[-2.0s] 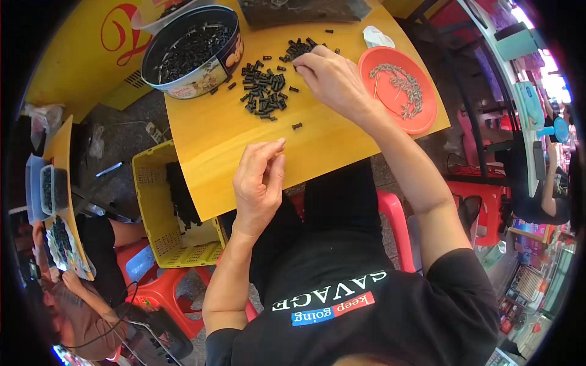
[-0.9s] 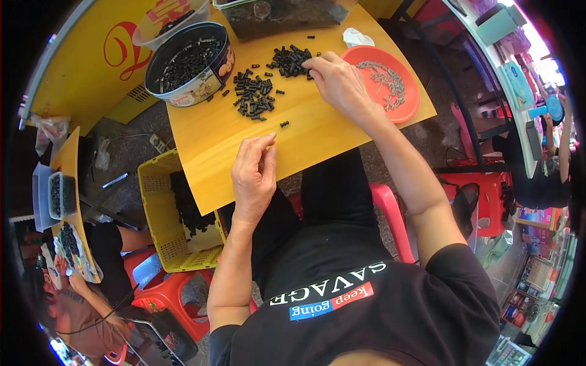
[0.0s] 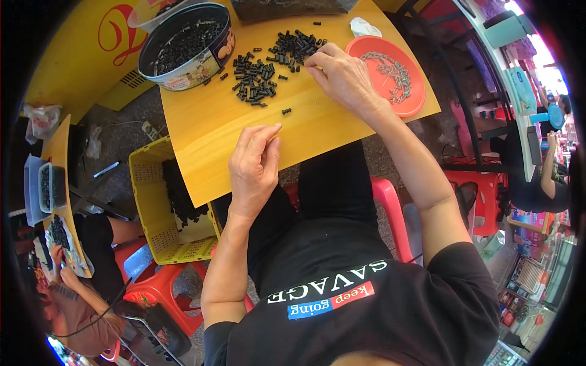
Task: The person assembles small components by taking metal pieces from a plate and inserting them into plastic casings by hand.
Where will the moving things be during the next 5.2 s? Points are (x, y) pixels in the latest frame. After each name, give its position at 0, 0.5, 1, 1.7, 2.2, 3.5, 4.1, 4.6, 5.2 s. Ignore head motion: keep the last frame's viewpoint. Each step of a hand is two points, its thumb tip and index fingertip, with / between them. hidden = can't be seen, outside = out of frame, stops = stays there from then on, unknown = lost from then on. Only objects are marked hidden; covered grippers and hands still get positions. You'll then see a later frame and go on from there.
black plastic casing: hidden hidden hidden (285, 104) (288, 122) hidden (277, 130) (285, 128) (295, 125)
left hand: (276, 140)/(278, 128) (278, 142)/(280, 130) (277, 143)/(280, 131) (284, 125)/(279, 103) (287, 130)/(284, 117) unknown
right hand: (310, 68)/(311, 62) (303, 72)/(304, 67) (291, 66)/(296, 59) (298, 104)/(288, 99) (302, 123)/(294, 120) (393, 68)/(392, 63) (372, 68)/(369, 62) (369, 66)/(372, 63) (316, 118)/(311, 116)

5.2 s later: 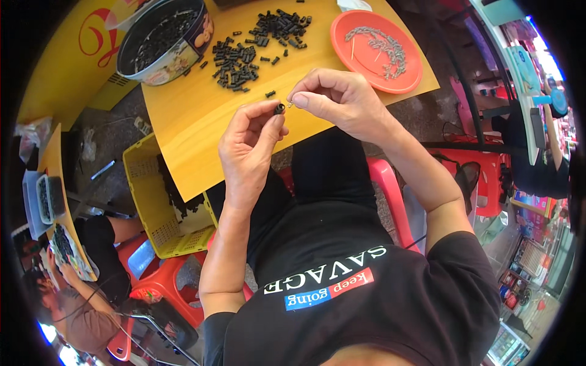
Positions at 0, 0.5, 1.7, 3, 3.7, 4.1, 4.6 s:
black plastic casing: (279, 109) (280, 115) (268, 109) (278, 111) (299, 116) (316, 132) (219, 136)
small black plastic insert: (265, 59) (265, 59) (264, 101) (281, 106) (308, 115) (321, 131) (222, 134)
left hand: (278, 118)/(276, 102) (281, 123)/(279, 109) (269, 116)/(268, 105) (280, 119)/(278, 110) (299, 126)/(299, 109) (316, 140)/(314, 124) (221, 144)/(215, 132)
right hand: (301, 100)/(296, 98) (289, 104)/(288, 103) (272, 97)/(263, 89) (289, 110)/(285, 104) (316, 101)/(306, 123) (328, 121)/(309, 132) (279, 110)/(272, 114)

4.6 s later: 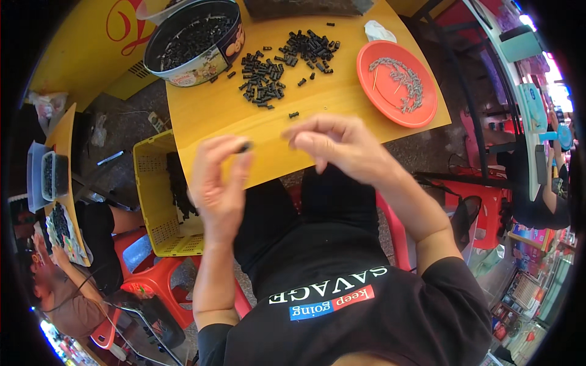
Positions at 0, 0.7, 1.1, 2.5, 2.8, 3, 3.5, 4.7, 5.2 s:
black plastic casing: hidden hidden (313, 88) (283, 125) (285, 125) hidden hidden (295, 125) (294, 126)
left hand: (244, 155)/(240, 143) (170, 172)/(159, 156) (278, 130)/(279, 111) (282, 132)/(280, 122) (284, 132)/(281, 122) unknown
right hand: (306, 132)/(297, 133) (327, 66)/(330, 63) (321, 93)/(315, 88) (384, 44)/(387, 39) (398, 69)/(399, 63) (400, 71)/(399, 67) (398, 76)/(398, 72) (353, 99)/(346, 91) (308, 119)/(299, 111)

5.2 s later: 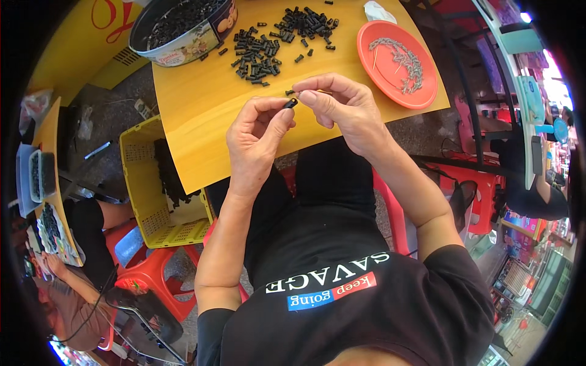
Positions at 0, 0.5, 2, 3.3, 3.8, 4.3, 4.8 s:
black plastic casing: (290, 104) (288, 103) (286, 99) (289, 104) (295, 111) (302, 114) (313, 122)
small black plastic insert: (299, 59) (299, 59) (297, 90) (294, 101) (298, 109) (307, 111) (319, 120)
left hand: (290, 113)/(286, 104) (287, 111)/(285, 102) (285, 108)/(282, 100) (289, 112)/(287, 104) (291, 119)/(294, 111) (299, 123)/(300, 109) (312, 130)/(313, 113)
right hand: (306, 96)/(295, 89) (301, 109)/(293, 86) (307, 92)/(298, 85) (299, 100)/(302, 97) (306, 107)/(301, 102) (318, 99)/(303, 124) (326, 110)/(317, 126)

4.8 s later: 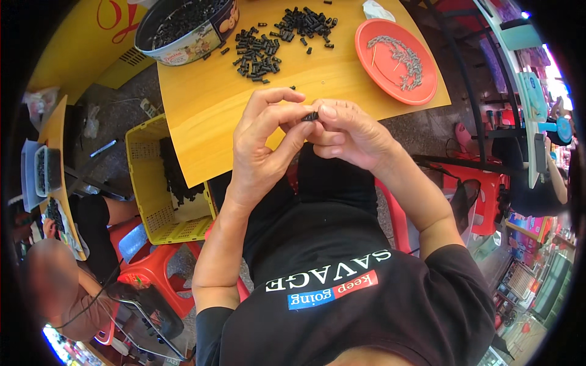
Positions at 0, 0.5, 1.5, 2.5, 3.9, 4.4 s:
black plastic casing: hidden hidden hidden hidden (300, 104) (326, 113)
left hand: (308, 126)/(309, 109) (294, 139)/(294, 125) (162, 159)/(150, 143) (267, 107)/(270, 98) (295, 113)/(290, 99) (320, 118)/(323, 106)
right hand: (322, 105)/(313, 121) (299, 122)/(295, 135) (295, 43)/(300, 35) (288, 54)/(291, 50) (311, 110)/(303, 99) (337, 120)/(335, 108)

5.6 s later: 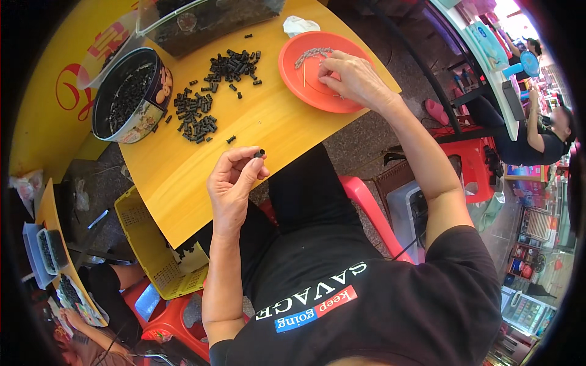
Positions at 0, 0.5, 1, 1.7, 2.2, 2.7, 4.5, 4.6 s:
black plastic casing: (259, 154) (260, 151) (255, 148) (246, 146) (243, 144) (247, 145) (242, 165) (242, 166)
small black plastic insert: (240, 95) (240, 95) (240, 95) (242, 92) (247, 130) (250, 141) (250, 160) (250, 161)
tiny metal spring: hidden (302, 79) (255, 145) (248, 143) hidden hidden hidden hidden
left hand: (257, 161)/(256, 149) (258, 158)/(256, 147) (253, 156)/(252, 145) (245, 155)/(244, 144) (241, 153)/(239, 143) (245, 153)/(243, 142) (238, 173)/(236, 161) (239, 174)/(236, 162)
right hand: (324, 78)/(327, 74) (308, 87)/(304, 78) (262, 145)/(254, 140) (246, 94)/(245, 82) (253, 131)/(240, 123) (255, 136)/(249, 135) (253, 166)/(264, 149) (253, 166)/(266, 150)

